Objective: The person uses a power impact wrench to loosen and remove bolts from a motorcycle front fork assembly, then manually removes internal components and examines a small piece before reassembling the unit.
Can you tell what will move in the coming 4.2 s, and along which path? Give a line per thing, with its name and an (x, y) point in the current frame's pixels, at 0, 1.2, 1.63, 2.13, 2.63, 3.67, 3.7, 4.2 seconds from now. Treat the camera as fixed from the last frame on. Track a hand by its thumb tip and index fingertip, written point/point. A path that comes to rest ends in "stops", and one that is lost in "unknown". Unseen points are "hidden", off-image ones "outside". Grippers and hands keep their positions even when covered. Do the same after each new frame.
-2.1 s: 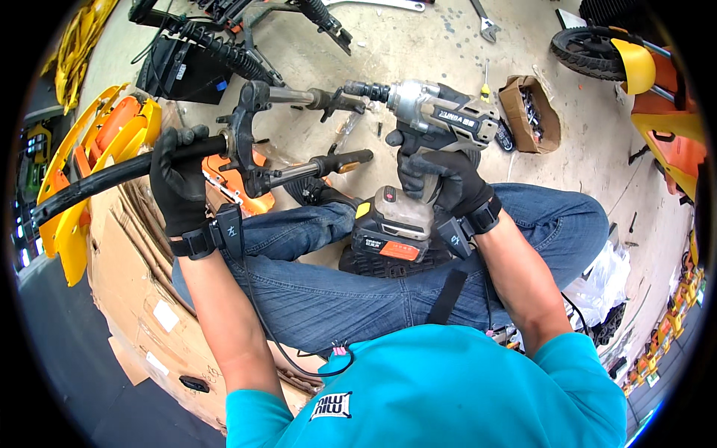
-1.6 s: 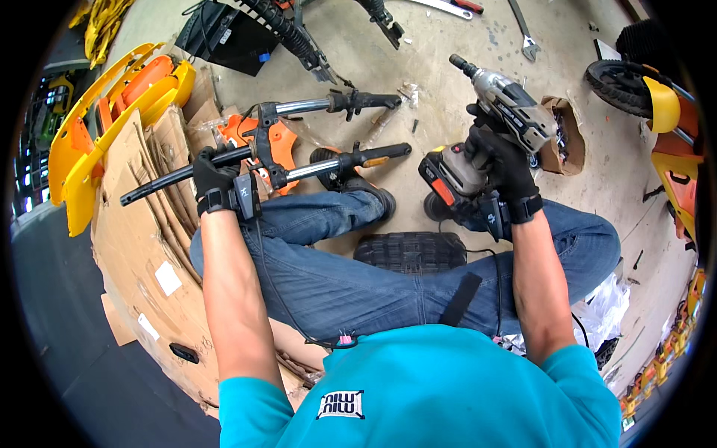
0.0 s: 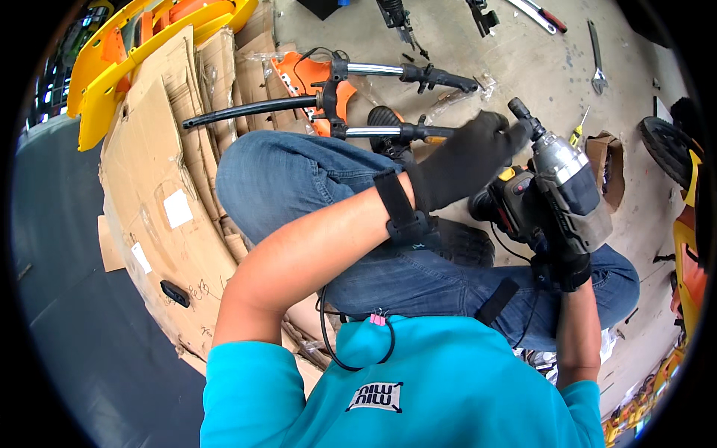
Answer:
cordless impact wrench: (563, 190) (510, 184) (509, 190) (497, 191) (484, 195) stops
left hand: (502, 156)/(518, 125) (466, 131)/(467, 144) (464, 138)/(463, 149) (459, 147)/(453, 151) (455, 154)/(455, 147) (449, 157)/(451, 144) (448, 156)/(452, 145) (450, 148)/(451, 149)
right hand: (535, 197)/(540, 169) (495, 205)/(495, 170) (495, 207)/(499, 172) (494, 208)/(495, 177) (500, 213)/(494, 189) (514, 206)/(506, 197) (519, 202)/(512, 194) (547, 169)/(552, 146)

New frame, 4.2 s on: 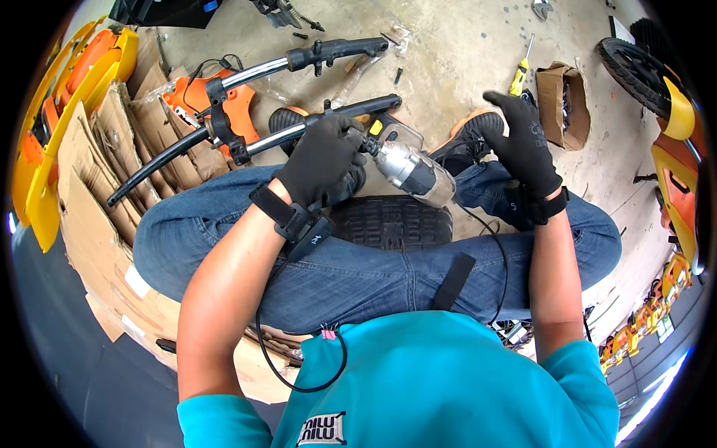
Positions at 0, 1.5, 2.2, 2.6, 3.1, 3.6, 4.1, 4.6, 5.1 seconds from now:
cordless impact wrench: (412, 172) (411, 163) (433, 188) (428, 181) (402, 173) (406, 170) (418, 167) (421, 183) (421, 183)
left hand: (359, 135)/(362, 133) (360, 139)/(367, 129) (422, 197)/(426, 175) (410, 170)/(415, 153) (374, 114)/(376, 109) (395, 144)/(386, 130) (405, 168)/(399, 142) (403, 176)/(396, 159) (376, 101)/(367, 68)
right hand: (486, 126)/(487, 97) (415, 200)/(414, 138) (430, 203)/(425, 180) (418, 201)/(417, 167) (415, 212)/(410, 143) (429, 208)/(415, 149) (452, 110)/(443, 101) (396, 46)/(399, 43) (411, 49)/(415, 48)

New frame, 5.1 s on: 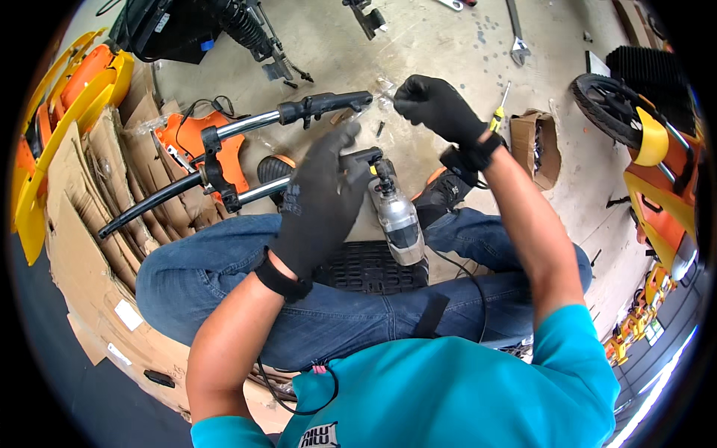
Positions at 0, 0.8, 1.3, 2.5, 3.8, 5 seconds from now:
thin metal driver bit: (390, 99) (442, 252) (436, 249) hidden hidden (408, 214)
left hand: (367, 170)/(359, 136) (414, 256)/(417, 230) (412, 244)/(420, 218) (396, 246)/(391, 237) (409, 235)/(401, 224) (404, 219)/(408, 204)
right hand: (397, 109)/(401, 107) (447, 247)/(435, 221) (435, 249)/(426, 230) (419, 240)/(410, 225) (419, 221)/(412, 209) (418, 227)/(410, 204)

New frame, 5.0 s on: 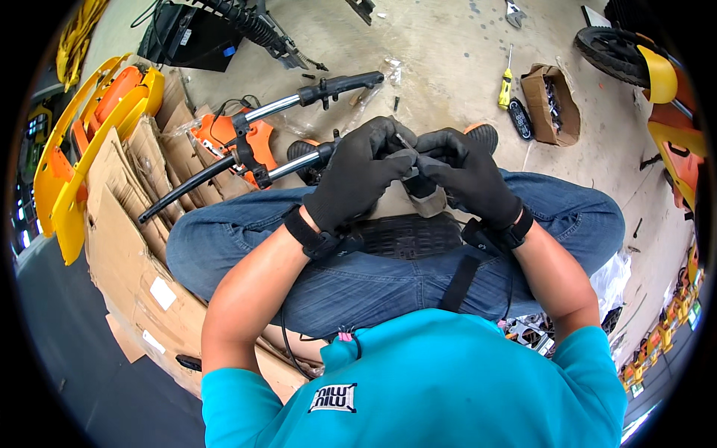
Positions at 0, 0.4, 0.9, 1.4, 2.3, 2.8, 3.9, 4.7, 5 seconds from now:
cordless impact wrench: (422, 188) (422, 188) (422, 188) (422, 188) (422, 188) (411, 163) (412, 182) (408, 175) (409, 177)
thin metal driver bit: (404, 142) (404, 142) (408, 149) (411, 156) (413, 150) (363, 124) (362, 145) (371, 142) (360, 139)
left hand: (410, 159)/(413, 146) (410, 161)/(411, 149) (411, 155)/(411, 146) (404, 149)/(406, 143) (405, 152)/(409, 145) (348, 121)/(350, 115) (352, 139)/(357, 137) (383, 138)/(375, 138) (388, 145)/(382, 152)
right hand: (426, 166)/(416, 148) (423, 169)/(415, 153) (422, 170)/(415, 159) (424, 168)/(416, 156) (428, 158)/(418, 151) (407, 192)/(422, 143) (421, 211)/(412, 162) (418, 206)/(408, 155) (415, 203)/(407, 154)

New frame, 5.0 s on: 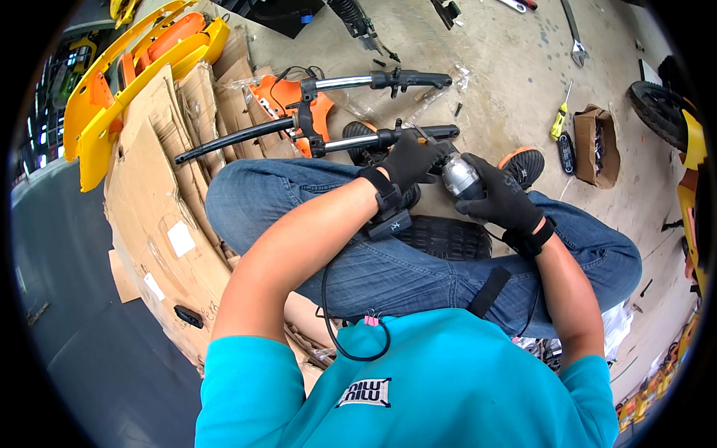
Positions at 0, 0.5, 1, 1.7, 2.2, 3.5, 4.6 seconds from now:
black motorcycle front fork: (306, 118) (306, 118) (306, 118) (299, 127) (361, 86) (413, 103) (412, 99)
cordless impact wrench: (462, 179) (465, 189) (482, 158) (512, 130) (579, 118) (526, 136) (532, 128)
thin metal driver bit: (422, 133) (423, 129) (406, 93) (430, 58) (496, 24) (435, 75) (432, 77)
left hand: (449, 145)/(440, 150) (455, 153)/(449, 160) (449, 104)/(454, 120) (261, 108)/(278, 104) (303, 62)/(311, 64) (365, 126)/(385, 95) (369, 126)/(373, 113)
right hand: (463, 205)/(464, 157) (472, 203)/(462, 175) (466, 173)/(456, 146) (488, 161)/(483, 135) (549, 132)/(528, 122) (512, 164)/(483, 152) (514, 156)/(497, 134)

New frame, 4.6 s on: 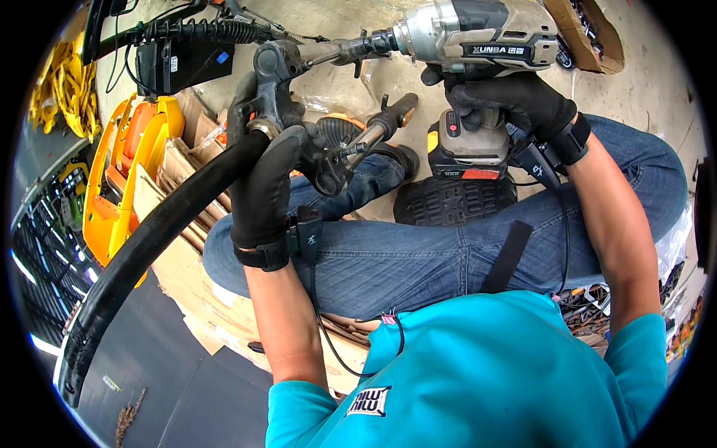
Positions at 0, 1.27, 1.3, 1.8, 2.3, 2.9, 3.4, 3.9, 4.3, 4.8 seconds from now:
black motorcycle front fork: (282, 118) (280, 117) (280, 117) (279, 121) (266, 127) (268, 172) (257, 180) stops
cordless impact wrench: (476, 43) (475, 52) (476, 52) (475, 50) (489, 43) (466, 48) (507, 40) (606, 36) (612, 12) (596, 32)
thin metal driver bit: (320, 59) (319, 63) (319, 63) (321, 64) (340, 50) (302, 81) (314, 52) outside outside outside
left hand: (289, 147)/(294, 126) (294, 146)/(298, 126) (294, 148)/(295, 127) (291, 144)/(295, 129) (279, 145)/(284, 127) (265, 160)/(274, 159) (276, 110)/(269, 104) (457, 178)/(453, 106) (462, 149)/(449, 78) (443, 127)/(471, 120)
right hand: (462, 90)/(435, 72) (460, 116)/(440, 92) (460, 116)/(438, 89) (457, 102)/(440, 82) (470, 95)/(448, 72) (455, 111)/(427, 83) (479, 108)/(451, 75) (578, 87)/(521, 39) (581, 40)/(530, 1) (563, 105)/(511, 47)

